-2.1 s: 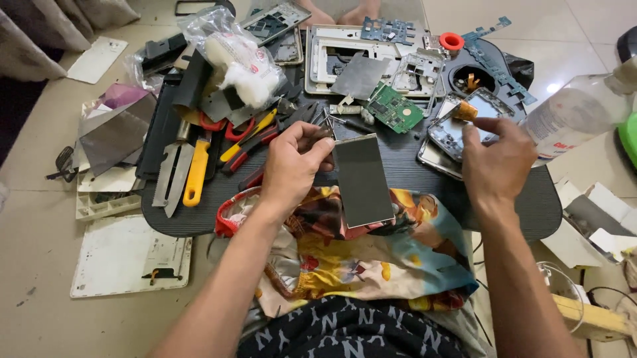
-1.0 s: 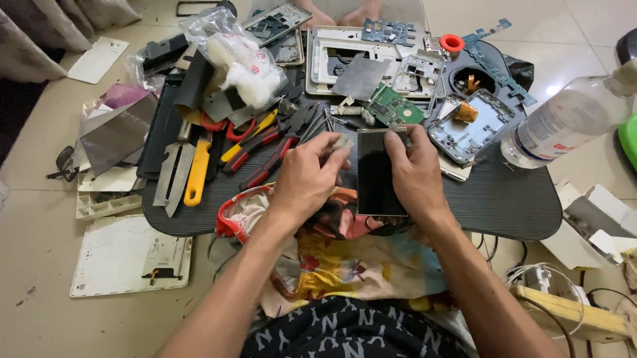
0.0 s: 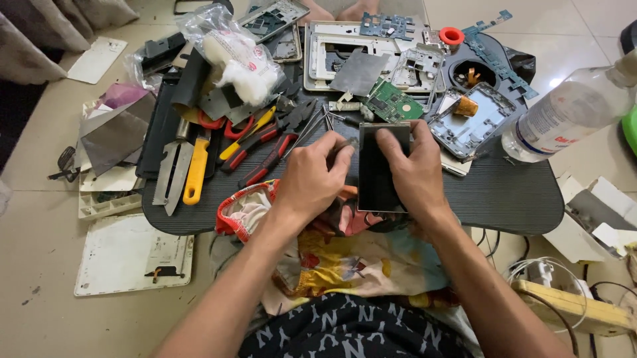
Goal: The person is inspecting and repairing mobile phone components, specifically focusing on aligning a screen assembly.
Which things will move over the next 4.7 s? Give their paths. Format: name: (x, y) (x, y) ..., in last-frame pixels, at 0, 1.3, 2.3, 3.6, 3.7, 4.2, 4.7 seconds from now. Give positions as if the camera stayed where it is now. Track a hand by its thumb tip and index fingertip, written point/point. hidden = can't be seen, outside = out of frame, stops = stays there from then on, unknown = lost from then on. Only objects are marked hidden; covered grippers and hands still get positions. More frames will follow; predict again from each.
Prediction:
right hand: (378, 135)/(387, 132) (369, 145)/(379, 140) stops

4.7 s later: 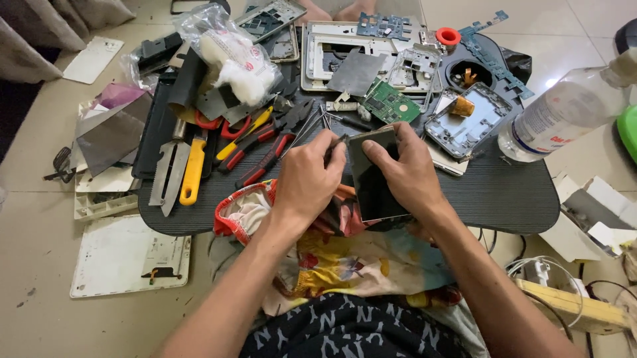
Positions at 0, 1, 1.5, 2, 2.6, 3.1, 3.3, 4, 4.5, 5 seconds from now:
left hand: (342, 148)/(340, 153) (343, 147)/(339, 155) (343, 142)/(339, 155) (343, 149)/(339, 163) (343, 154)/(338, 170) (344, 152)/(343, 161) (338, 152)/(342, 161) (335, 148)/(337, 159) (337, 152)/(339, 162) (328, 148)/(338, 155)
right hand: (366, 145)/(375, 139) (367, 144)/(377, 140) (365, 147)/(378, 142) (364, 150)/(376, 141) (364, 154)/(373, 144) (377, 138)/(373, 144) (374, 139)/(372, 144) (370, 147)/(370, 146) stops

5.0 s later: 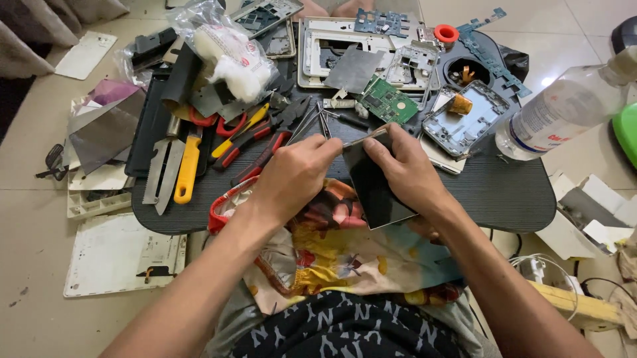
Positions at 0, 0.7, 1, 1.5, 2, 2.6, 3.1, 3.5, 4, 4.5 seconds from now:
black phone LCD screen panel: (379, 180) (379, 182) (381, 182) (385, 188) (381, 187) (380, 189) (377, 187) (375, 181) (364, 172) (356, 174)
small metal razor blade: (341, 145) (340, 146) (343, 146) (340, 157) (335, 163) (336, 166) (333, 155) (330, 146) (327, 135) (322, 134)
left hand: (326, 147)/(335, 154) (336, 149)/(332, 158) (335, 150)/(331, 154) (329, 161)/(327, 172) (325, 164)/(325, 178) (327, 169)/(325, 179) (328, 164)/(325, 175) (324, 146)/(320, 159) (323, 139)/(330, 150) (318, 140)/(325, 146)
right hand: (369, 143)/(368, 145) (367, 147)/(367, 147) (367, 145)/(366, 147) (360, 160)/(359, 159) (354, 157)/(363, 175) (349, 157)/(371, 181) (350, 151)/(362, 177) (356, 149)/(362, 147) (363, 139)/(365, 124) (348, 158)/(335, 144)

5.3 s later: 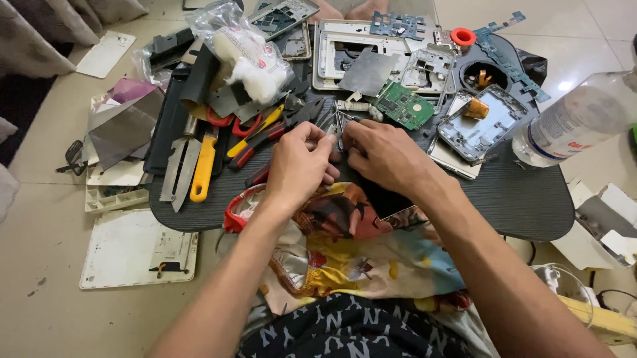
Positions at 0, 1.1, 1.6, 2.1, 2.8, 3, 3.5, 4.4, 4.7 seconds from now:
black phone LCD screen panel: (382, 189) (381, 193) (387, 194) (394, 206) (360, 160) (379, 154) (384, 162) stops
small metal razor blade: (331, 133) (342, 135) (342, 138) (349, 139) (328, 133) (336, 142) (339, 144) (342, 161) (344, 160)
left hand: (330, 140)/(332, 147) (338, 135)/(341, 141) (342, 139)/(341, 145) (346, 143)/(345, 151) (329, 133)/(332, 139) (332, 146)/(330, 152) (336, 149)/(335, 155) (336, 166)/(337, 162) (337, 167)/(337, 167)
right hand: (353, 153)/(353, 141) (355, 149)/(362, 142) (361, 151)/(372, 159) (364, 159)/(373, 168) (341, 152)/(357, 155) (343, 168)/(350, 166) (347, 165)/(354, 162) (352, 173)/(360, 171) (352, 171)/(360, 170)

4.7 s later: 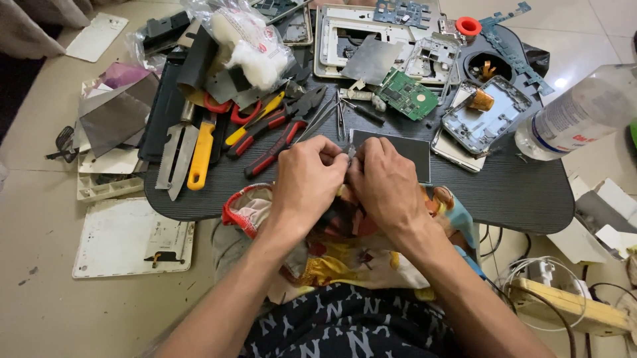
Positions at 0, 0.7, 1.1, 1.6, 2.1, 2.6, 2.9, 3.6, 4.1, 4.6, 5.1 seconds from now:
black phone LCD screen panel: (392, 157) (395, 157) (395, 158) (392, 143) (390, 138) (391, 141) (389, 141) (387, 143) (384, 140) (381, 144) (382, 148)
left hand: (342, 158)/(341, 159) (343, 159)/(344, 160) (334, 153)/(329, 148) (363, 148)/(362, 155) (357, 154)/(355, 162) (354, 151)/(353, 159) (354, 152)/(351, 161) (349, 151)/(348, 163) stops
right hand: (356, 164)/(364, 163) (360, 165)/(368, 163) (360, 164)/(369, 163) (368, 163)/(373, 159) (361, 166)/(367, 161) (361, 162)/(368, 161) (364, 162)/(369, 160) (367, 166)/(374, 162) (355, 170)/(373, 166) (365, 160)/(379, 166) (408, 133)/(406, 148)

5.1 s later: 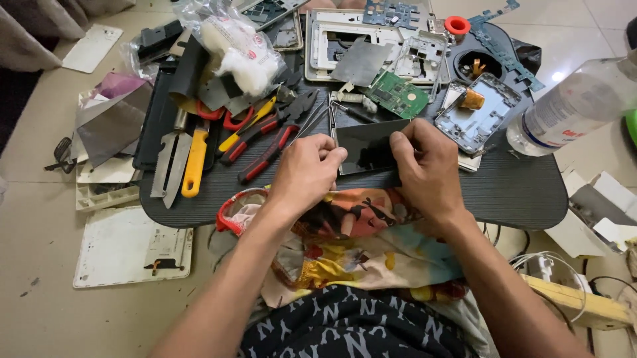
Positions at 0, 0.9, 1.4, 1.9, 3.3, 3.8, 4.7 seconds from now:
black phone LCD screen panel: (373, 148) (373, 143) (360, 176) (393, 163) (395, 167) (394, 168) (391, 172)
small metal razor blade: hidden hidden hidden (333, 147) (360, 137) (364, 144) (357, 133)
left hand: (340, 154)/(341, 164) (337, 149)/(338, 158) (333, 139)/(342, 149) (335, 155)/(316, 146) (358, 144)/(361, 149) (363, 148)/(361, 160) (354, 137)/(356, 146)
right hand: (398, 133)/(398, 147) (480, 117)/(486, 120) (354, 150)/(363, 141) (395, 136)/(402, 135) (400, 136)/(400, 135) (400, 136)/(398, 137) (392, 140)/(393, 137)

